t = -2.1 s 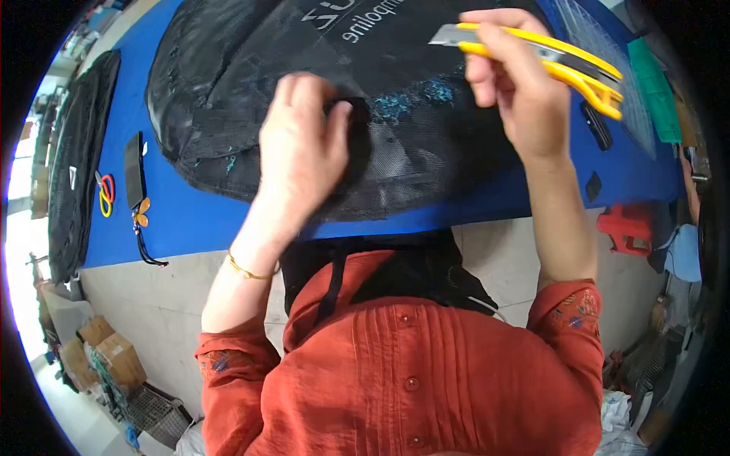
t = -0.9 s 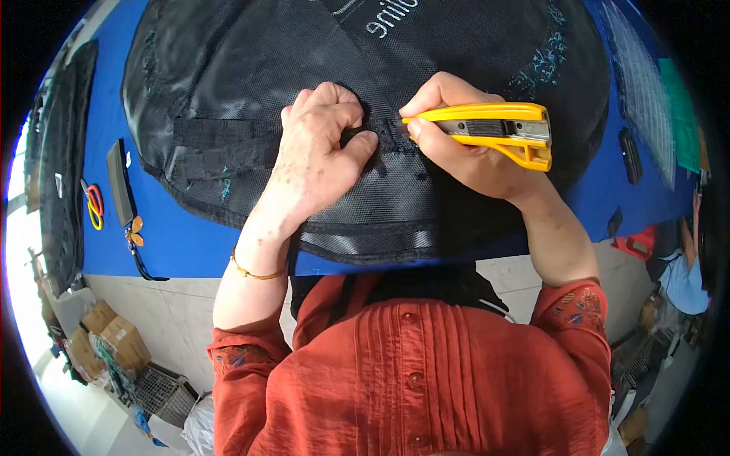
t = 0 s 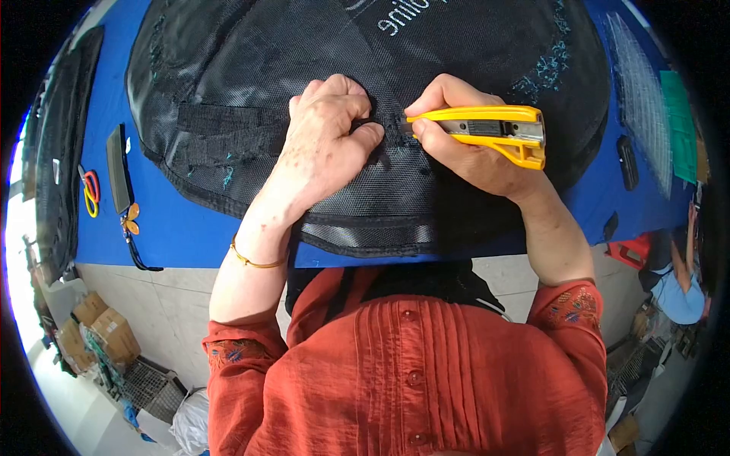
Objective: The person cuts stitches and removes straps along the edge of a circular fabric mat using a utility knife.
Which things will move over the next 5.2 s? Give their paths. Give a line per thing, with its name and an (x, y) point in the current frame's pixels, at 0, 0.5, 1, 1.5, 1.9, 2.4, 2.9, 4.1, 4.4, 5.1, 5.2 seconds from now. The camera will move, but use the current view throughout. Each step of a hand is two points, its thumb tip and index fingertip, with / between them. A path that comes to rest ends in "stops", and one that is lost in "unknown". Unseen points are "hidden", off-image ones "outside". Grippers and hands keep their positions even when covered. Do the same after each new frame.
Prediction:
yellow utility knife: (479, 130) (479, 125) (490, 111) (476, 123) (474, 126) (477, 121) stops
right hand: (419, 128)/(424, 119) (416, 132)/(426, 132) (428, 123)/(425, 115) (415, 132)/(415, 120) (416, 124)/(420, 112) (417, 124)/(422, 115) (414, 128)/(405, 108) (412, 118)/(414, 108) (411, 117)/(414, 110) (414, 119)/(417, 109) (413, 113)/(415, 104)

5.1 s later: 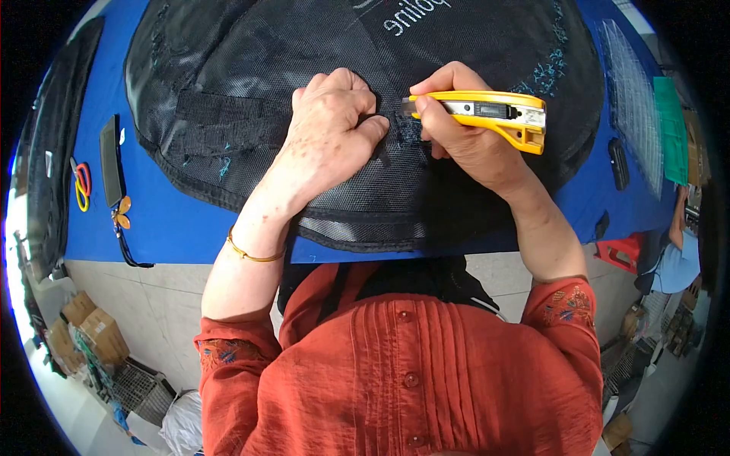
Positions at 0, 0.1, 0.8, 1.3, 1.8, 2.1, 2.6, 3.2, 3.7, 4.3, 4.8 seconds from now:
right hand: (417, 114)/(419, 104) (416, 109)/(418, 99) (413, 110)/(415, 101) (413, 112)/(417, 104) (415, 123)/(409, 112) (418, 122)/(416, 116) (418, 119)/(421, 112) (426, 125)/(431, 122) (416, 123)/(421, 115) (417, 128)/(424, 118) (414, 136)/(425, 129)

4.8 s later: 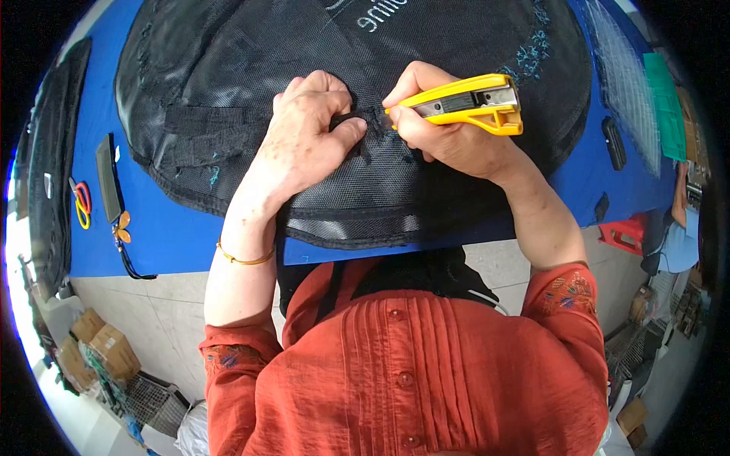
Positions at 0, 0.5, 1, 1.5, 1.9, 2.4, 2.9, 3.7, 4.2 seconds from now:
yellow utility knife: (456, 104) (464, 100) (460, 101) (464, 90) (461, 83) (447, 77) (452, 79) (459, 81) (461, 76)
round black trampoline mat with lettering: (354, 88) (353, 87) (355, 87) (354, 87) (373, 68) (390, 23) (379, 7) (347, 3) (355, 8)
right hand: (394, 131)/(404, 123) (401, 132)/(411, 124) (399, 120)/(399, 117) (403, 115)/(404, 109) (400, 110)/(403, 106) (399, 107)/(401, 106) (400, 103)/(407, 109) (396, 104)/(406, 106) (401, 100)/(411, 105)

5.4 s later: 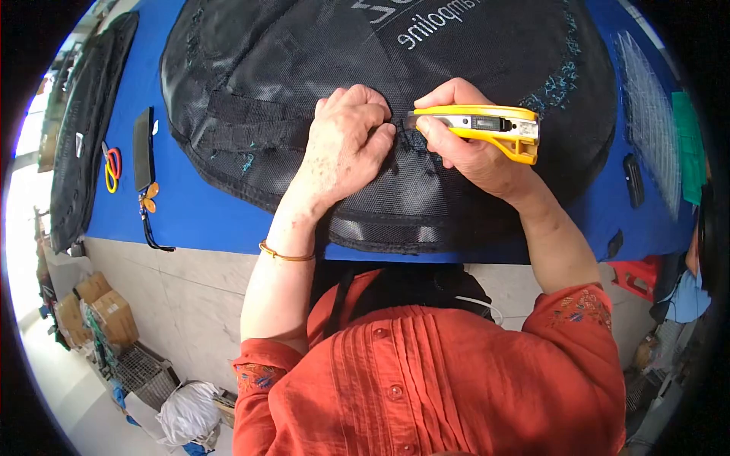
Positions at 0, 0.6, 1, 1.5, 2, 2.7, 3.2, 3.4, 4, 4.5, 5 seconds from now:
yellow utility knife: (477, 125) (478, 125) (480, 120) (489, 110) (479, 122) (489, 109) (489, 111) (481, 121) (482, 124) (477, 125) (481, 134)
left hand: (390, 130)/(382, 126) (390, 130)/(386, 125) (391, 129)/(385, 125) (396, 146)/(381, 130) (391, 142)/(385, 125) stops
right hand: (423, 140)/(419, 121) (425, 137)/(427, 126) (426, 143)/(435, 139) (432, 142)/(438, 139) (423, 148)/(431, 144) (437, 119)/(426, 114) (431, 141)/(439, 140) (424, 144)/(432, 139) (431, 118)/(431, 112) (422, 145)/(419, 128) (428, 139)/(432, 127)

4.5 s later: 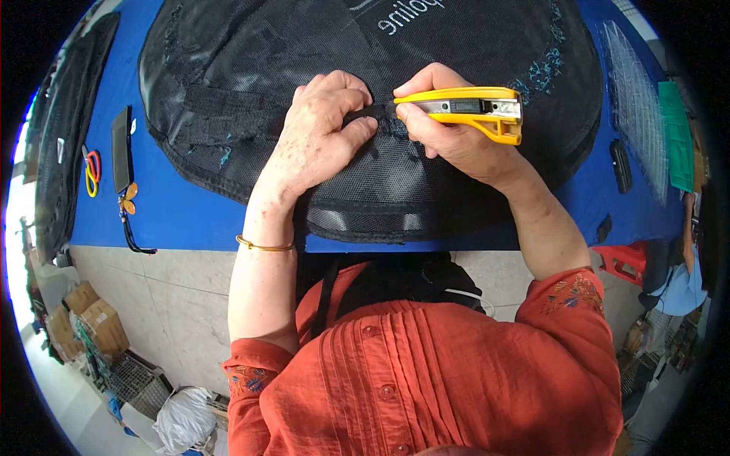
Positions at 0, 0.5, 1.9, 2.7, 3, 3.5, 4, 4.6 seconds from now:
yellow utility knife: (461, 108) (466, 117) (467, 109) (459, 122) (474, 105) (464, 121) (458, 122) (487, 78)
right hand: (404, 130)/(401, 113) (411, 124)/(414, 111) (405, 123)/(407, 112) (408, 159)/(411, 150) (415, 120)/(415, 107) (408, 127)/(410, 115) (405, 159)/(402, 146) (439, 88)/(435, 84)

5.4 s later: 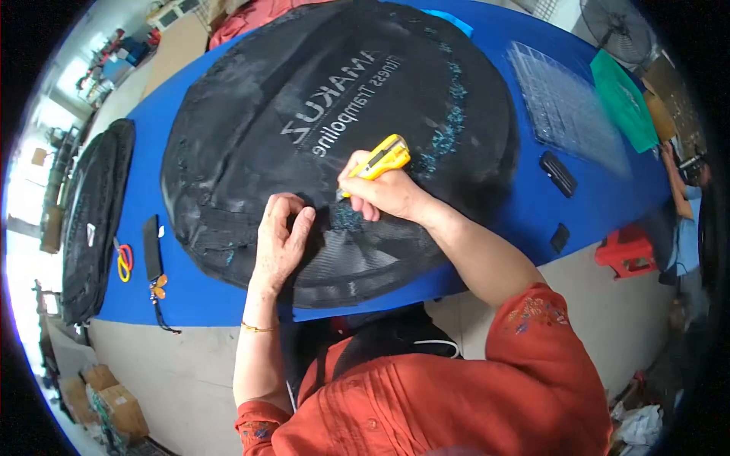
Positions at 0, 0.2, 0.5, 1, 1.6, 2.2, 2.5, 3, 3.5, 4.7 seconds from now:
yellow utility knife: (376, 163) (374, 164) (375, 165) (374, 165) (426, 109) (423, 115) (421, 117) stops
round black trampoline mat with lettering: (338, 142) (338, 142) (333, 140) (347, 137) (339, 133) (341, 132) (341, 129) stops
left hand: (310, 210)/(302, 212) (240, 191)/(229, 193) (192, 216)/(180, 224) (178, 222)/(178, 240) (168, 243)/(155, 245) (188, 170)/(178, 165) (191, 172)/(178, 166) (197, 168)/(179, 164) (198, 168)/(179, 164) unknown
right hand: (342, 180)/(345, 182) (341, 181)/(343, 182) (339, 184)/(344, 185) (341, 184)/(346, 186) (389, 102)/(392, 103) (390, 108)/(391, 113) (389, 111)/(391, 113) stops

